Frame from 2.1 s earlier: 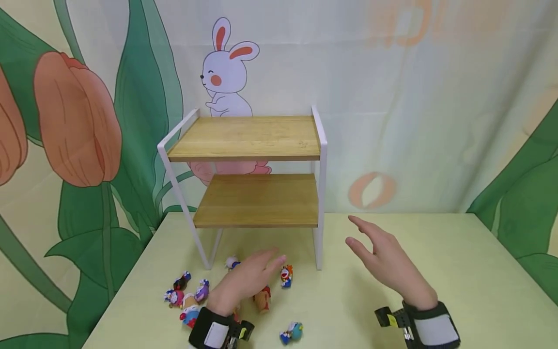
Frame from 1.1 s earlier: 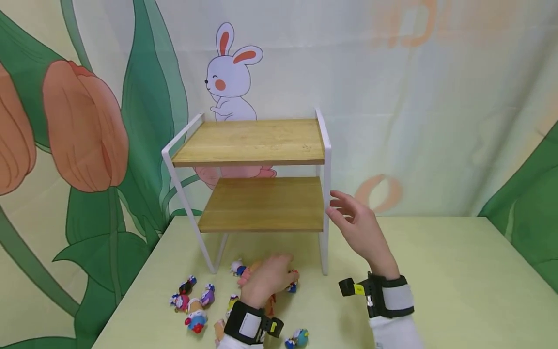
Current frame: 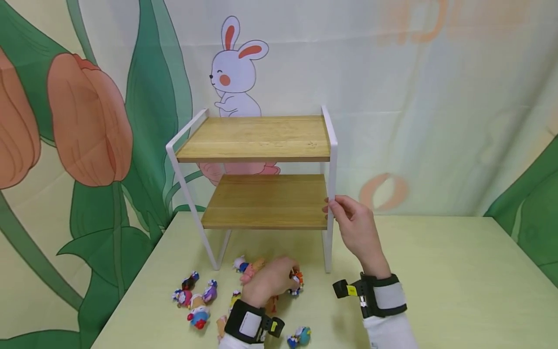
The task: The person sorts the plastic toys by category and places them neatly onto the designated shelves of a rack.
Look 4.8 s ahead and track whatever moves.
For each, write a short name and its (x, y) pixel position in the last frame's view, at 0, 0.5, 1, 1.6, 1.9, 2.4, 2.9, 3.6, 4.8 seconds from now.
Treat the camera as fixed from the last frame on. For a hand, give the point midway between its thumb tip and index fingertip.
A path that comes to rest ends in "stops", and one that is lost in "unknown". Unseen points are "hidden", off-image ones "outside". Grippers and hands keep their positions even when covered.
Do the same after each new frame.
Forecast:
small figurine with orange mane: (297, 281) (293, 274) (289, 266) (288, 262) (284, 258) (278, 255) (273, 250) (266, 244) (251, 232)
left hand: (291, 269) (289, 261) (289, 255) (287, 251) (284, 248) (279, 244) (273, 238) (267, 233) (253, 223)

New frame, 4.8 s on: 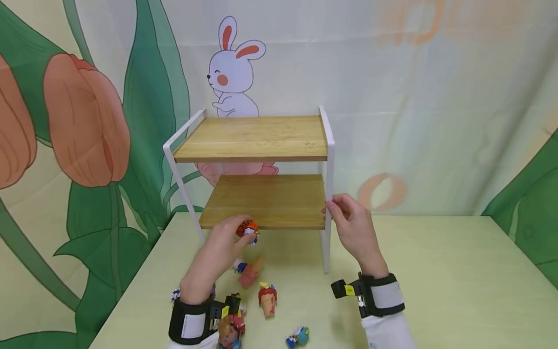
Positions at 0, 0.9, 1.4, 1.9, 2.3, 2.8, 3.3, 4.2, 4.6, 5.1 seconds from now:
small figurine with orange mane: (248, 232) (236, 217) (230, 210) (227, 202) (226, 199) (225, 198) hidden hidden hidden hidden
left hand: (251, 223) (241, 210) (234, 202) (228, 195) (225, 194) (223, 195) (223, 199) (225, 199) (225, 200) (239, 199)

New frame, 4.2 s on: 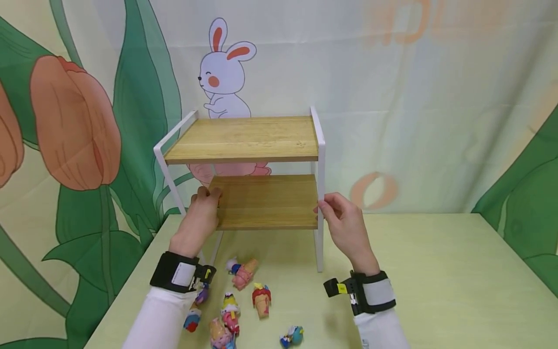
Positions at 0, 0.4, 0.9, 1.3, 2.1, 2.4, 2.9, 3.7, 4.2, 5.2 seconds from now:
small figurine with teal horned hood: (292, 337) (292, 337) (292, 337) (292, 337) (292, 337) (292, 337) (292, 337) (292, 337) (295, 334) (300, 327)
left hand: (218, 200) (218, 201) (232, 200) (244, 209) (275, 253) (292, 278) (299, 305) (302, 318) (298, 313) (292, 322)

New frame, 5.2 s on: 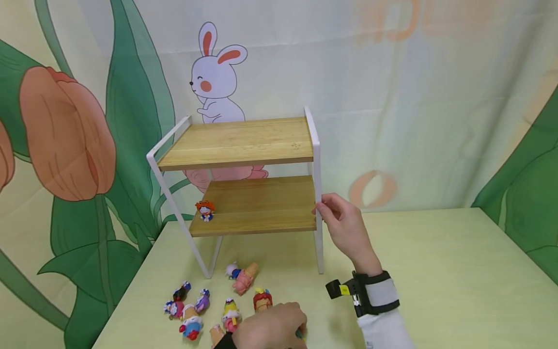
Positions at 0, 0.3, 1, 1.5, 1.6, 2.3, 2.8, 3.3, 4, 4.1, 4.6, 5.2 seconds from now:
small figurine with teal horned hood: (301, 332) (295, 332) (267, 287) (246, 250) (245, 244) (233, 219) (223, 206) (222, 203) (221, 208) stops
left hand: (294, 326) (293, 319) (273, 275) (254, 240) (254, 233) (240, 210) (232, 196) (229, 194) (228, 200) stops

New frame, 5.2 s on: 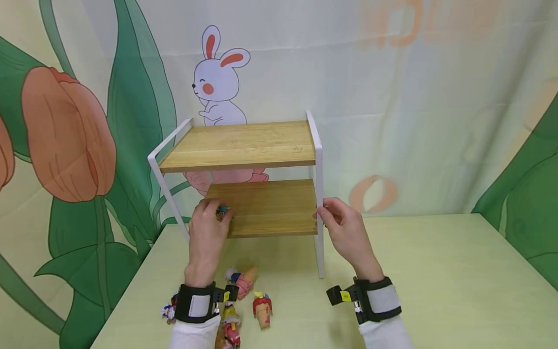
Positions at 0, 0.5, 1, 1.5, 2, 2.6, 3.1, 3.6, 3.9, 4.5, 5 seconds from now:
left hand: (231, 204) (231, 204) (231, 204) (231, 202) (231, 202) (230, 204) (233, 218) (231, 230) (227, 239) (221, 252) (216, 275)

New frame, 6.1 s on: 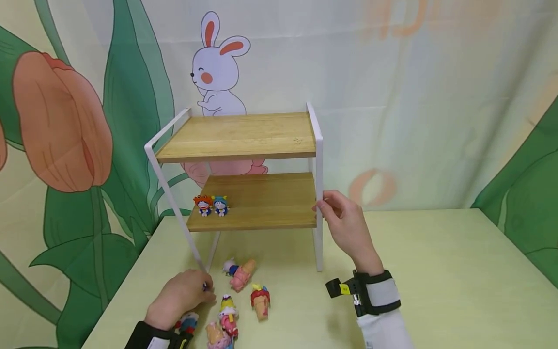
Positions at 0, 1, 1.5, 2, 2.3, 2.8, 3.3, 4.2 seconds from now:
small purple figurine: (207, 288) (208, 293) (210, 292) (213, 288) (211, 282) (213, 277) (220, 275) (224, 247)
left hand: (215, 282) (213, 283) (215, 278) (218, 278) (217, 272) (223, 266) (229, 266) (231, 241)

